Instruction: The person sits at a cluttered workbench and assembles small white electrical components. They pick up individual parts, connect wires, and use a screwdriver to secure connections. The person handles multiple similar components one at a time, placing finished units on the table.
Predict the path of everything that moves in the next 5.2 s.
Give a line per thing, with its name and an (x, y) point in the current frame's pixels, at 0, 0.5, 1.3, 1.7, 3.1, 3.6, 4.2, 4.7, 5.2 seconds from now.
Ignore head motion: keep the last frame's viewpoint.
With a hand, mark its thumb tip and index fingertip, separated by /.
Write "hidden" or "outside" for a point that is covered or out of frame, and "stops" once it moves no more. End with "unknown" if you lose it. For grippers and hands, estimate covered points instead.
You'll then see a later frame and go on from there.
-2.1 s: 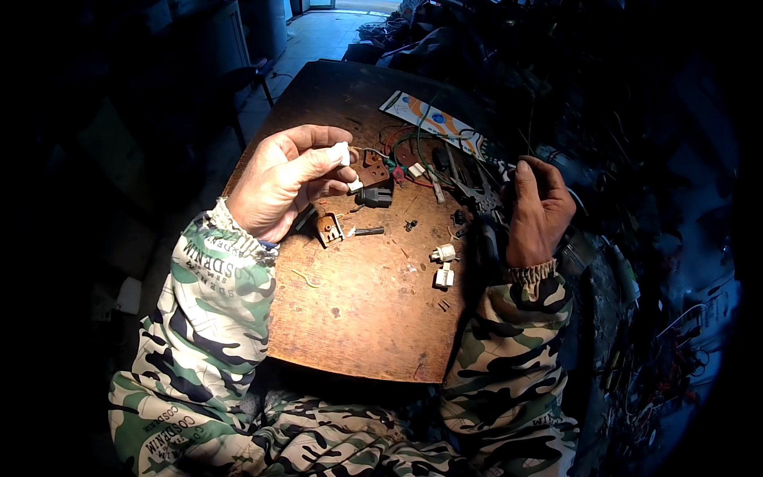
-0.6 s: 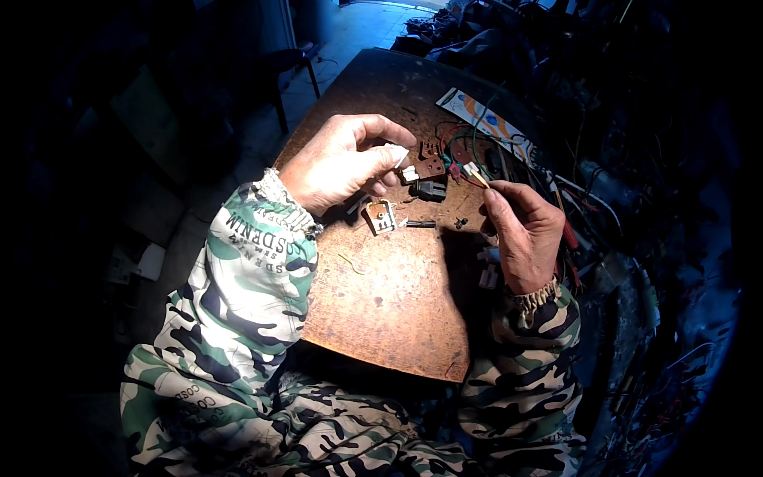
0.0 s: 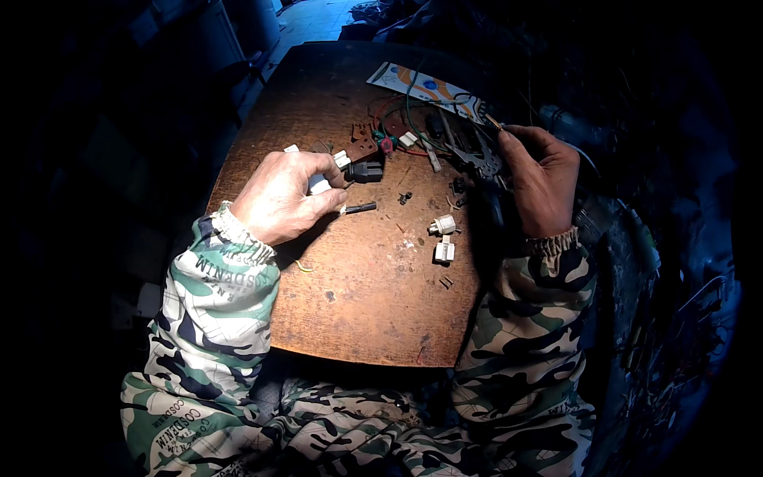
white plastic plug shell: (318, 184) (355, 216) (380, 218) (404, 219) (375, 166) (371, 162) (370, 153) (371, 165) (371, 164)
white slotted wire connector: (444, 224) (444, 224) (444, 224) (444, 224) (394, 157) (389, 152) (395, 139) (391, 150) (394, 154)
short black wire with brass terminal: (495, 122) (489, 123) (480, 120) (475, 120) (419, 150) (416, 153) (415, 153) (404, 162) (414, 167)
left hand: (340, 197)/(331, 192) (371, 226)/(369, 214) (393, 229)/(394, 210) (411, 227)/(436, 200) (385, 175)/(384, 135) (385, 171)/(379, 131) (403, 156)/(388, 139) (404, 174)/(393, 145) (400, 168)/(404, 145)
right hand: (505, 133)/(500, 131) (500, 134)/(496, 131) (489, 131)/(487, 126) (488, 131)/(484, 126) (433, 154)/(421, 155) (429, 158)/(419, 156) (430, 160)/(420, 158) (415, 171)/(410, 158) (405, 175)/(413, 161)

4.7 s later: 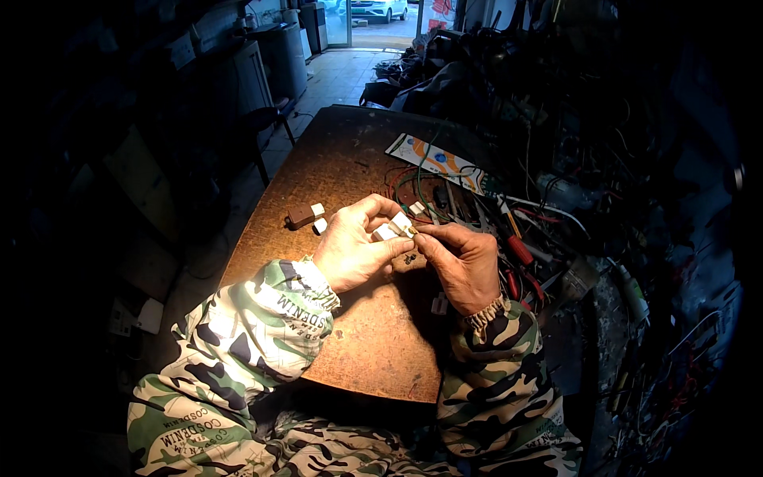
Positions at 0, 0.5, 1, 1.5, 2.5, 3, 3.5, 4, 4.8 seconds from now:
white plastic plug shell: (385, 233) (385, 232) (378, 228) hidden hidden (326, 265) (325, 229) (325, 198) (313, 201)
white slotted wire connector: (402, 222) (404, 225) (404, 223) (401, 225) (373, 303) (375, 293) stops
short black wire with brass terminal: (411, 233) (420, 238) (423, 233) (409, 265) (384, 317) stops
brown relay box with white plug: (372, 222) (372, 222) (372, 222) (372, 222) (372, 222) (372, 222) (372, 222) (371, 209) (341, 209)
left hand: (411, 242)/(405, 217) (408, 238)/(413, 217) (407, 231)/(409, 225) (399, 218)/(404, 227) (377, 309)/(374, 300) (345, 262)/(342, 252) (357, 235)/(349, 217) (353, 205)/(344, 205) (325, 200)/(319, 192)
right hand: (420, 240)/(417, 229) (411, 243)/(419, 232) (421, 240)/(420, 229) (436, 233)/(434, 225) (428, 292)/(430, 264) (461, 254)/(465, 246) (472, 244)/(479, 239) (474, 246)/(481, 241) (429, 249)/(431, 240)

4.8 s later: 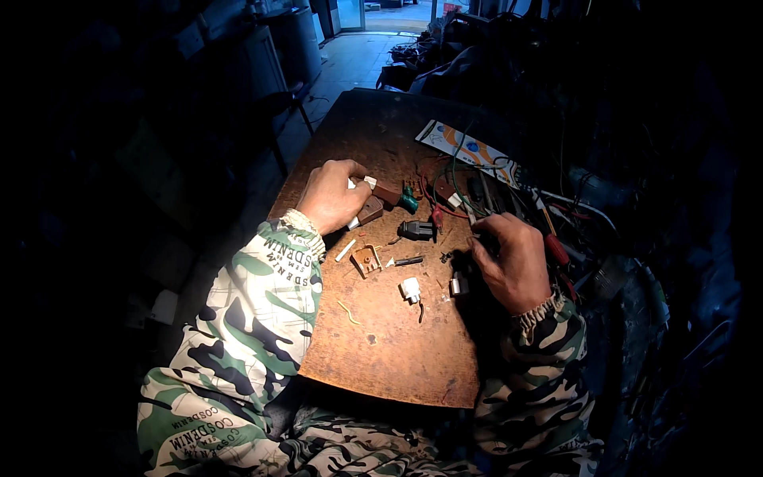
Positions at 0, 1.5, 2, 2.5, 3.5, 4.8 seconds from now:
white plastic plug shell: (352, 184) (377, 204) (350, 231) (356, 248) (377, 272) (418, 276)
brown open casing half: (366, 260) (366, 260) (366, 260) (382, 259) (369, 298) hidden
brown open casing half: hidden (489, 243) (481, 246) (480, 244) (405, 311) (409, 316)
left hand: (366, 183)/(358, 175) (390, 214)/(392, 205) (364, 240)/(370, 225) (372, 266)/(383, 237) (373, 287)/(379, 269) (418, 270)/(421, 257)
right hand: (476, 241)/(478, 231) (492, 253)/(493, 224) (497, 259)/(480, 224) (482, 251)/(476, 222) (423, 322)/(427, 304) (438, 273)/(438, 265)

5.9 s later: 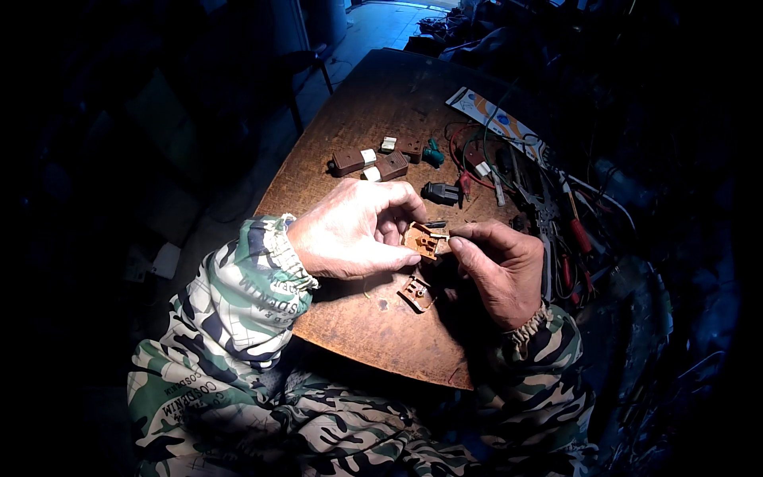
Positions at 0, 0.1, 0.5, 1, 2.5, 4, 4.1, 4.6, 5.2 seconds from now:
white slotted wire connector: (432, 254) (432, 254) (432, 254) (432, 254) (427, 204) (431, 217) (428, 215) (428, 216) (433, 229)
short black wire with brass terminal: (441, 236) (440, 237) (446, 232) (463, 221) (466, 222) (445, 232) (443, 235) (435, 240) (442, 239)
left hand: (413, 254)/(415, 224) (412, 251)/(414, 222) (401, 251)/(412, 218) (360, 235)/(363, 206) (416, 187)/(431, 196) (427, 198)/(436, 215) (425, 193)/(434, 213) (428, 194)/(438, 213) (436, 208)/(442, 220)
right hand: (457, 243)/(452, 234) (458, 243)/(453, 234) (462, 239)/(459, 233) (477, 227)/(473, 224) (478, 231)/(478, 225) (458, 245)/(454, 229) (457, 245)/(454, 233) (456, 249)/(454, 238) (454, 251)/(451, 233)

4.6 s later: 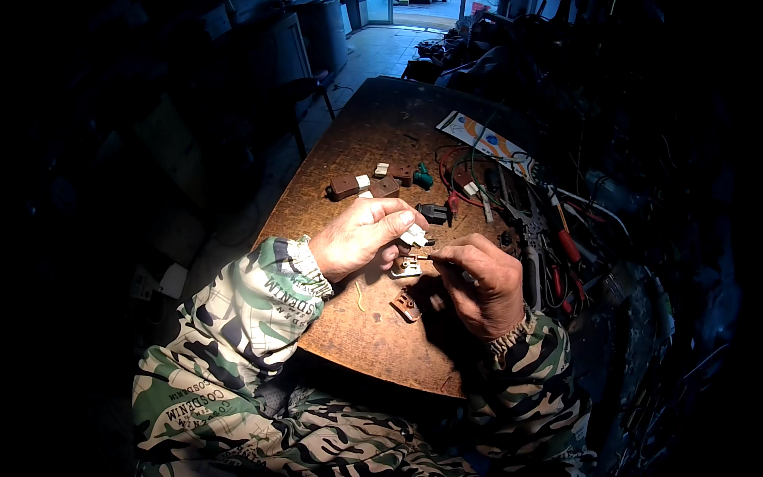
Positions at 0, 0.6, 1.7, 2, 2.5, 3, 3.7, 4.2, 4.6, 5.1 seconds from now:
white slotted wire connector: (414, 235) (419, 247) (420, 250) (422, 252) (426, 253) (426, 243) (426, 249) (427, 249) (427, 243) (431, 242)
short black wire with brass terminal: (422, 258) (428, 256) (438, 246) (441, 246) (441, 262) (446, 245) (445, 250) (447, 250) (453, 246) (457, 243)
left hand: (414, 215)/(425, 232) (422, 228)/(430, 238) (421, 230)/(426, 239) (423, 235)/(429, 241) (423, 241)/(432, 245) (424, 235)/(433, 234) (422, 255)/(435, 238) (425, 254)/(436, 240) (425, 245)/(437, 233) (426, 244)/(435, 229)
right hand: (442, 265)/(439, 254) (441, 267)/(437, 250) (454, 257)/(452, 247) (459, 257)/(457, 246) (452, 263)/(452, 251) (459, 248)/(457, 233) (450, 256)/(447, 248) (448, 258)/(447, 241) (448, 259)/(449, 233) (444, 257)/(447, 233)

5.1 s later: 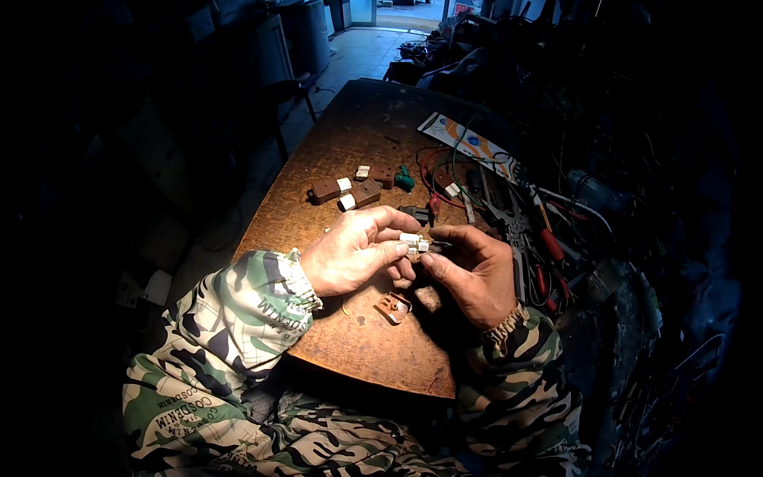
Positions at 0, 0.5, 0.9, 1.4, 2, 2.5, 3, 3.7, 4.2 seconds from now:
white slotted wire connector: (414, 243) (421, 248) (427, 234) (434, 231) (432, 237) (430, 240) (426, 240) stops
short black wire with brass terminal: (440, 243) (446, 251) (450, 236) (457, 232) hidden hidden hidden hidden (449, 244)
brown open casing half: (391, 267) (391, 267) (391, 267) (391, 267) (383, 259) (404, 242) stops
left hand: (408, 245)/(418, 230) (411, 246)/(421, 229) (348, 196)/(349, 190) (339, 251)/(341, 222) (385, 269)/(382, 240) (398, 238)/(407, 227) (392, 224)/(401, 222) stops
right hand: (428, 257)/(429, 233) (431, 255)/(429, 239) (441, 239)/(439, 227) (445, 232)/(444, 227) (444, 240)/(443, 235) (444, 241)/(444, 238) (444, 239)/(440, 237) (442, 241)/(442, 237) (438, 245)/(438, 236)

